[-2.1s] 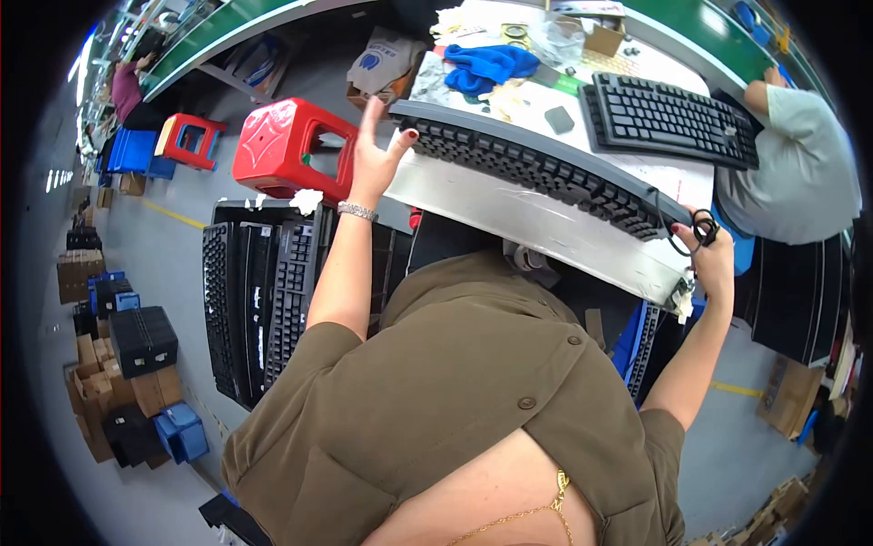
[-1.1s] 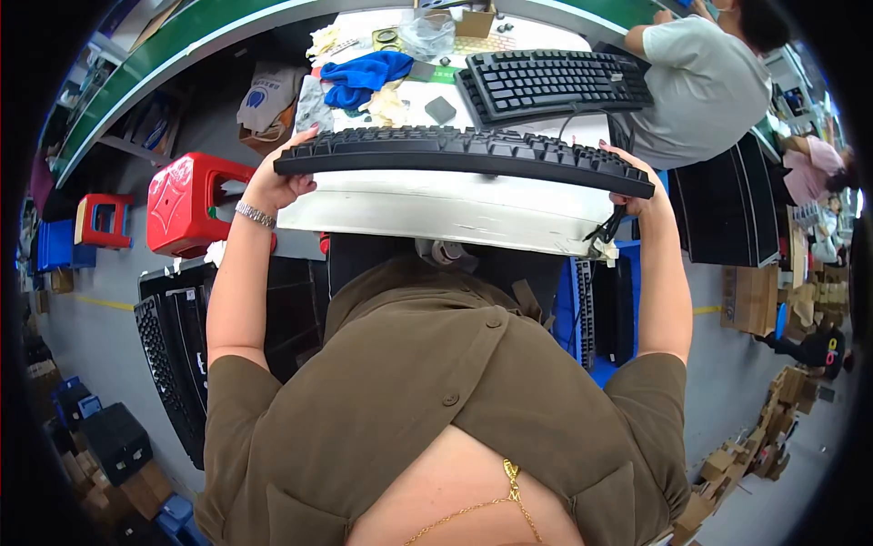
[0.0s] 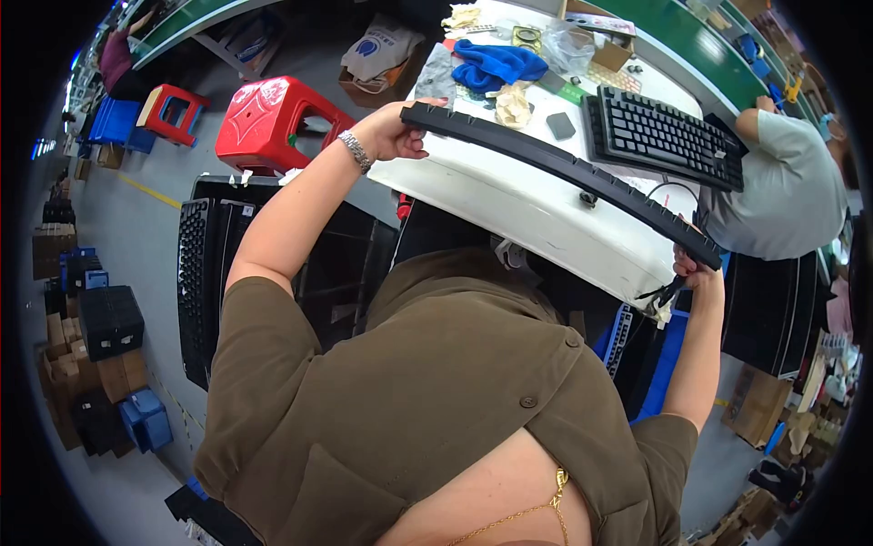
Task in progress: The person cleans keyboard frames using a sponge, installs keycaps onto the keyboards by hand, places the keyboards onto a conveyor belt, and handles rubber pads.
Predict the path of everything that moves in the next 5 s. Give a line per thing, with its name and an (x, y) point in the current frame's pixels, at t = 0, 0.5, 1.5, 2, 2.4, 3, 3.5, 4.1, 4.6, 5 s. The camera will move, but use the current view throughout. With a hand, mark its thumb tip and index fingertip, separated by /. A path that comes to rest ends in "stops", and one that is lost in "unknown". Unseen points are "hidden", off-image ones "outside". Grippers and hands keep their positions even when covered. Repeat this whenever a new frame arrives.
black keyboard: (573, 167) (565, 185) outside outside outside outside outside outside hidden hidden
black keyboard: (674, 136) (674, 136) (674, 136) (674, 136) (676, 147) (691, 141) (737, 195) (616, 228) (578, 231) (562, 216)
left hand: (440, 98)/(429, 126) (434, 100)/(437, 123) outside (623, 103)/(610, 84) (621, 109)/(591, 98) (656, 95)/(640, 78) (718, 147)/(727, 115) (486, 150)/(492, 149) (493, 185)/(482, 132) (525, 213)/(556, 203)
right hand: (688, 222)/(677, 226) (695, 217)/(684, 222) (695, 170)/(698, 160) (718, 194)/(703, 201) (703, 170)/(684, 181) (716, 174)/(696, 174) (729, 224)/(723, 214) (636, 262)/(612, 275) (587, 245)/(561, 262) (611, 260)/(604, 271)

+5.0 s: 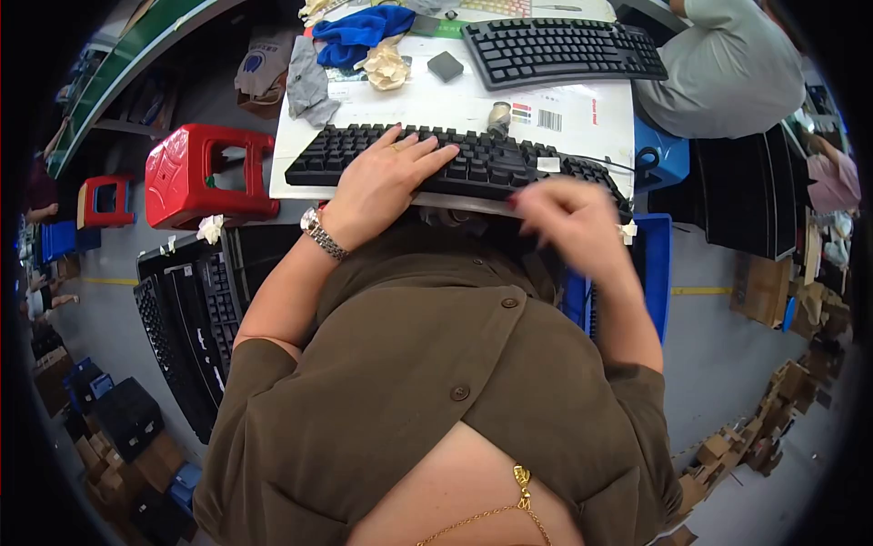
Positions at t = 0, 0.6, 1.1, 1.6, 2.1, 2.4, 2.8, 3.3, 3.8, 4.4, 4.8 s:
black keyboard: (464, 161) (453, 162) (462, 158) (466, 158) (469, 160) (469, 163) (468, 169) (478, 171) (472, 172) (463, 173) (458, 178)
small white sticker: (548, 164) (543, 164) (657, 204) (648, 225) (643, 223) (642, 223) (641, 221) (637, 224) (629, 231) hidden hidden
left hand: (417, 174)/(447, 150) (405, 180)/(448, 147) (409, 174)/(447, 138) (410, 174)/(448, 137) (410, 174)/(453, 138) (408, 179)/(451, 144) (408, 186)/(453, 153) (409, 192)/(458, 155) (407, 193)/(452, 156) (407, 197)/(450, 161) (425, 205)/(453, 178)
right hand: (521, 195)/(521, 209) (560, 165)/(560, 167) (670, 210)/(663, 209) (658, 228)/(654, 230) (654, 226)/(649, 229) (652, 225)/(648, 228) (650, 222)/(647, 226) (645, 222)/(641, 229) (633, 228)/(635, 239) (605, 176)/(600, 190) (586, 129)/(603, 140)

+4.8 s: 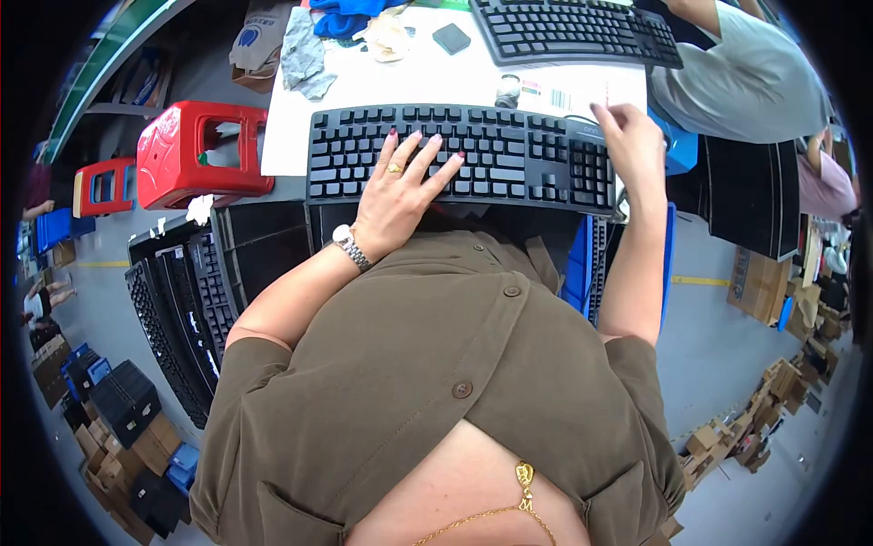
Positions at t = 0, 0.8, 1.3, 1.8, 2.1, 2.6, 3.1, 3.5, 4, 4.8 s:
black keyboard: (461, 157) (465, 135) (463, 145) (462, 142) (464, 135) (461, 132) stops
thin metal prying tool: hidden outside (610, 2) (646, 31) (666, 49) (610, 134) (604, 131) (598, 133) stops
left hand: (426, 184)/(457, 157) (438, 176)/(463, 141) (439, 178)/(459, 142) (440, 178)/(460, 141) (459, 178)/(471, 144) (559, 140)/(569, 116) stops
right hand: (601, 113)/(617, 126) outside/(531, 1) outside outside (676, 52)/(670, 39) (605, 132)/(603, 127) (592, 133)/(590, 130) (590, 133)/(583, 129) (603, 135)/(595, 127) (589, 136)/(585, 131)

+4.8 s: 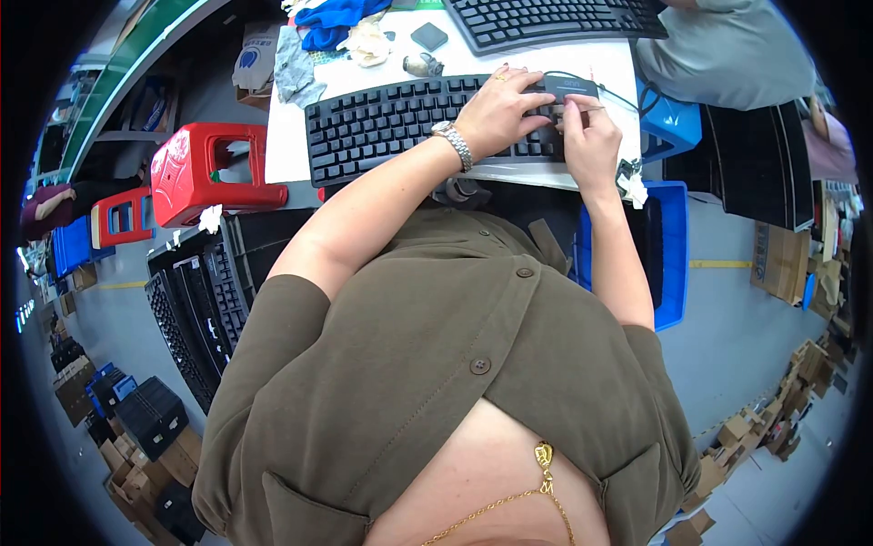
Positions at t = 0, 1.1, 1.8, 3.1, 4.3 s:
thin metal prying tool: (578, 109) (569, 111) (561, 110) (558, 103) (456, 104)
left hand: (542, 120)/(548, 98) (532, 112)/(533, 101) (479, 54)/(490, 55) (390, 58)/(400, 74) (196, 292)/(190, 295)
right hand: (568, 108)/(564, 105) (567, 112)/(563, 106) (570, 108)/(565, 108) (580, 104)/(571, 99) (467, 89)/(458, 89)

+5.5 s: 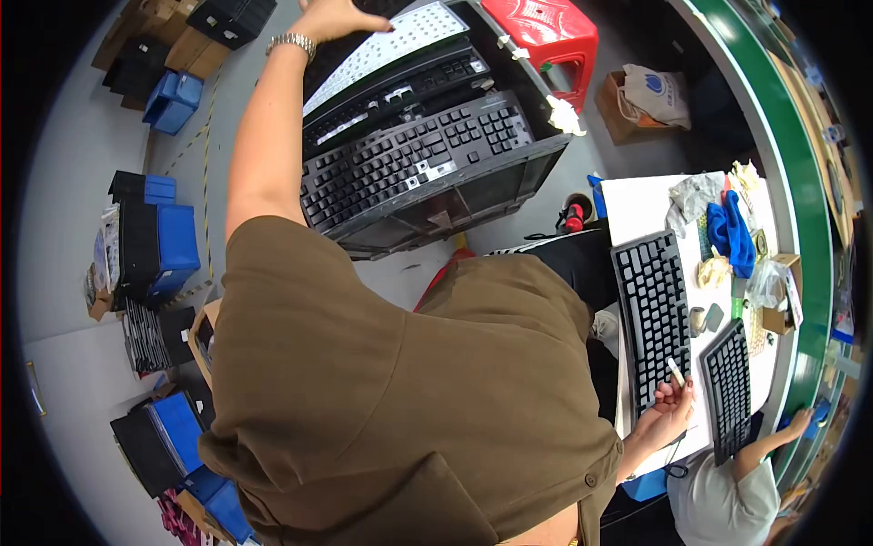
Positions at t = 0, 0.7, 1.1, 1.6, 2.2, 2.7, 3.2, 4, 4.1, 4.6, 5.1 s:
thin metal prying tool: (677, 373) (714, 495) (714, 477) (725, 459) (720, 455) (713, 455) (711, 441) (731, 267) (725, 237) (709, 188) (704, 195)
black keyboard with missing keycaps: (413, 160) (413, 160) (413, 160) (413, 160) (415, 154) (432, 118) (619, 172) (611, 158) stops
black keyboard: (348, 30) (385, 25) (357, 43) (339, 67) (386, 59) stops
left hand: (376, 39)/outside (381, 49)/(378, 4) (367, 69)/(355, 19) (365, 81)/(354, 30) (474, 126)/(460, 109) (455, 64)/(448, 56) (686, 164)/(681, 152) (681, 182)/(678, 171) (686, 178)/(684, 166) (677, 191)/(683, 179) (680, 193)/(681, 182)
right hand: (690, 390)/(689, 377) (710, 508)/(716, 499) (712, 496)/(719, 482) (727, 474)/(726, 463) (721, 472)/(722, 460) (717, 472)/(721, 457) (714, 446)/(718, 434) (739, 267)/(733, 262) (732, 236)/(726, 232) (707, 191)/(705, 189) (711, 193)/(700, 193)

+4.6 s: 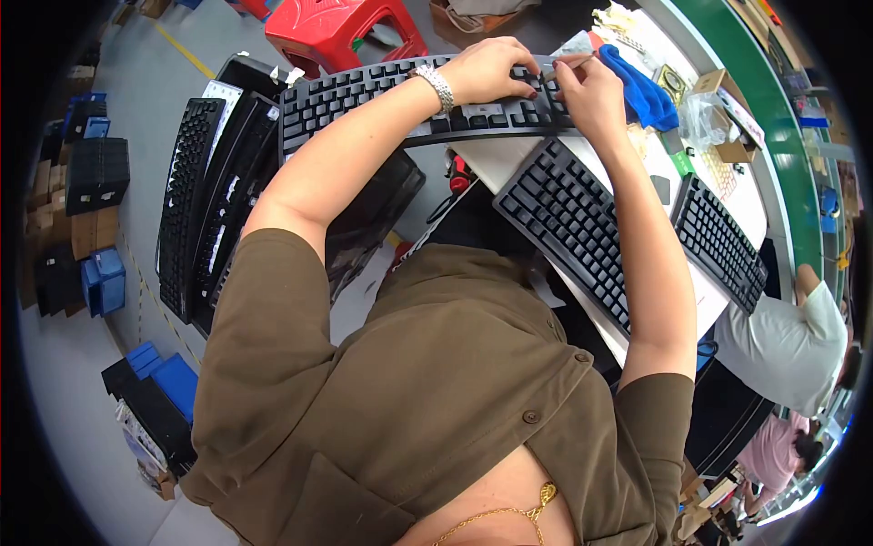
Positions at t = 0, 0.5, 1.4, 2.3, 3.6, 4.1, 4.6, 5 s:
thin metal prying tool: (562, 66) (564, 74) (676, 148) (664, 288) (661, 385) (661, 382) stops
black keyboard with missing keycaps: (426, 102) (433, 101) (450, 99) stops
small black keycap: hidden (539, 83) (541, 84) (665, 245) (667, 328) (665, 327) hidden hidden
left hand: (528, 92)/(530, 73) (533, 92)/(528, 78) (534, 94)/(539, 82) (653, 255)/(670, 241) (661, 329)/(668, 325) stops
right hand: (560, 71)/(558, 69) (570, 69)/(558, 75) (688, 141)/(671, 135) (673, 281)/(663, 268) (653, 374)/(650, 362) unknown

